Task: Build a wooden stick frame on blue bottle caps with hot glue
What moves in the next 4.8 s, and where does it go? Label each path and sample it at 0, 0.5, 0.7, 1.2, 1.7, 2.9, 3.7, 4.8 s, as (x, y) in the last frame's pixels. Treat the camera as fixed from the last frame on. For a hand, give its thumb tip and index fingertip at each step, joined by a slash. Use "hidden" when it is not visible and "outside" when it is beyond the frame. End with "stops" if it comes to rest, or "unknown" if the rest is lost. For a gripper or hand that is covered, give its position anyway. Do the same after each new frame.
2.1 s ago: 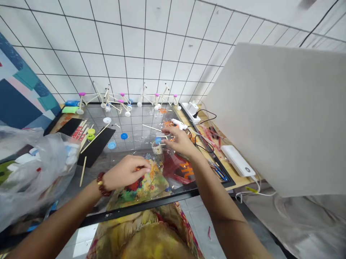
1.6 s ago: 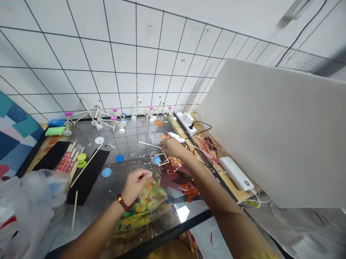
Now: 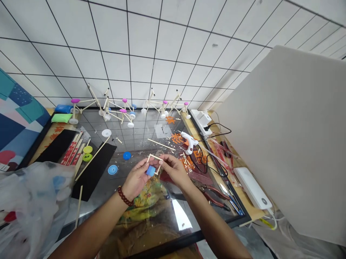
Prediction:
square wooden stick frame with blue bottle cap: (154, 165) (157, 164) (156, 163) (134, 191) (134, 190) (152, 166) (148, 166) (147, 169)
left hand: (149, 163)/(152, 158) (159, 176)/(151, 157) (157, 173)/(153, 157) (129, 204)/(131, 185) (133, 205)/(133, 184) (154, 172)/(155, 164) (145, 170)/(151, 164) (142, 168)/(151, 165)
right hand: (158, 162)/(157, 160) (165, 160)/(164, 162) (169, 158)/(166, 159) (164, 178)/(160, 178) (158, 182)/(155, 183) (163, 170)/(160, 170) (160, 169)/(154, 164) (158, 173)/(153, 168)

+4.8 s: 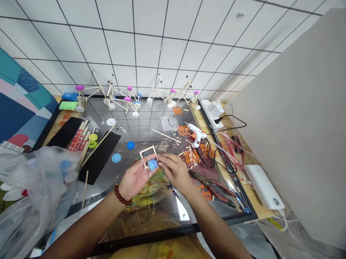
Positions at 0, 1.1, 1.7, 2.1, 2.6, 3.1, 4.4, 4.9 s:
square wooden stick frame with blue bottle cap: (150, 159) (157, 167) (156, 168) (156, 169) (153, 174) (156, 177) (159, 178) (158, 170)
left hand: (145, 158)/(154, 155) (151, 164)/(161, 167) (156, 169)/(155, 159) (153, 163)/(155, 161) (154, 163)/(155, 168) (156, 166)/(157, 173) (155, 166)/(156, 170) (150, 162)/(153, 160)
right hand: (161, 164)/(155, 158) (165, 159)/(161, 161) (169, 159)/(161, 157) (161, 165)/(160, 166) (163, 167)/(161, 161) (159, 168)/(155, 166) (185, 154)/(184, 158) (163, 164)/(162, 165)

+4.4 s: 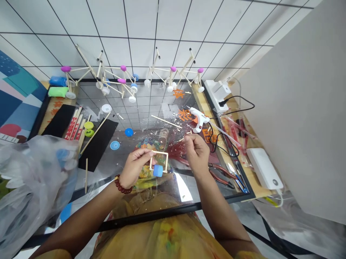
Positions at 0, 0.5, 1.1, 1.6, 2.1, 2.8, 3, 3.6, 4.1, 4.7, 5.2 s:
square wooden stick frame with blue bottle cap: (158, 163) (157, 156) (159, 164) (155, 156) (156, 153) (156, 153) (158, 150) (157, 150) (153, 148) (155, 150) (155, 147)
left hand: (154, 152)/(155, 156) (149, 148)/(152, 146) (153, 152)/(155, 153) (149, 150)/(149, 147) (152, 153)/(152, 148) (139, 156)/(149, 143) (138, 154)/(146, 141) (158, 162)/(152, 140) (154, 160)/(157, 149) (152, 153)/(151, 146) (140, 144)/(140, 138)
right hand: (186, 139)/(184, 144) (162, 150)/(161, 151) (168, 149)/(171, 159) (164, 152)/(164, 150) (160, 155)/(161, 151) (160, 159)/(162, 155) (161, 156)/(165, 153) (156, 161)/(158, 157) (161, 154)/(160, 143) (161, 152)/(161, 152) (162, 151)/(163, 152)

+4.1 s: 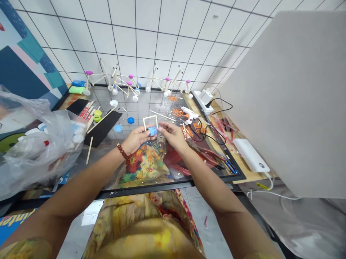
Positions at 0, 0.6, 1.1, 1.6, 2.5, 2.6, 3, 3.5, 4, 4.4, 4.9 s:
square wooden stick frame with blue bottle cap: (151, 125) (153, 129) (153, 130) (154, 129) (154, 125) (153, 126) (146, 130) (146, 130) (146, 130) (148, 122) (147, 119)
left hand: (152, 132)/(155, 127) (151, 129)/(150, 127) (141, 124)/(141, 120) (142, 127)/(143, 122) (150, 129)/(149, 124) (147, 128)/(143, 121) (137, 125)/(133, 118) (134, 122)/(131, 116) (148, 134)/(142, 119) (145, 130)/(144, 123) (149, 126)/(148, 122)
right hand: (158, 129)/(158, 124) (158, 129)/(159, 133) (159, 131)/(160, 135) (160, 131)/(161, 135) (158, 128)/(158, 132) (157, 129)/(158, 133) (168, 120)/(167, 121) (171, 115)/(171, 114) (171, 116)/(169, 115) (150, 128)/(152, 127) (154, 127)/(155, 121)

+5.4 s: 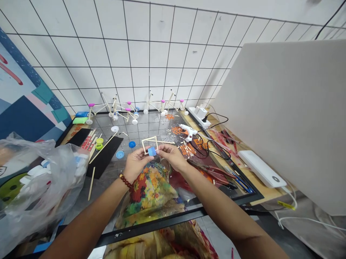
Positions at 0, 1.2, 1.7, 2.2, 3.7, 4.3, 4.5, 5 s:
square wooden stick frame with blue bottle cap: (150, 147) (144, 150) stops
thin wooden stick: (164, 142) (156, 151) (152, 159) (164, 139) (143, 152) (166, 167) stops
right hand: (156, 151)/(156, 151) (170, 155)/(171, 156) (167, 160)/(169, 163) (167, 148)/(168, 151) (190, 133)/(188, 137) (164, 156)/(164, 155) stops

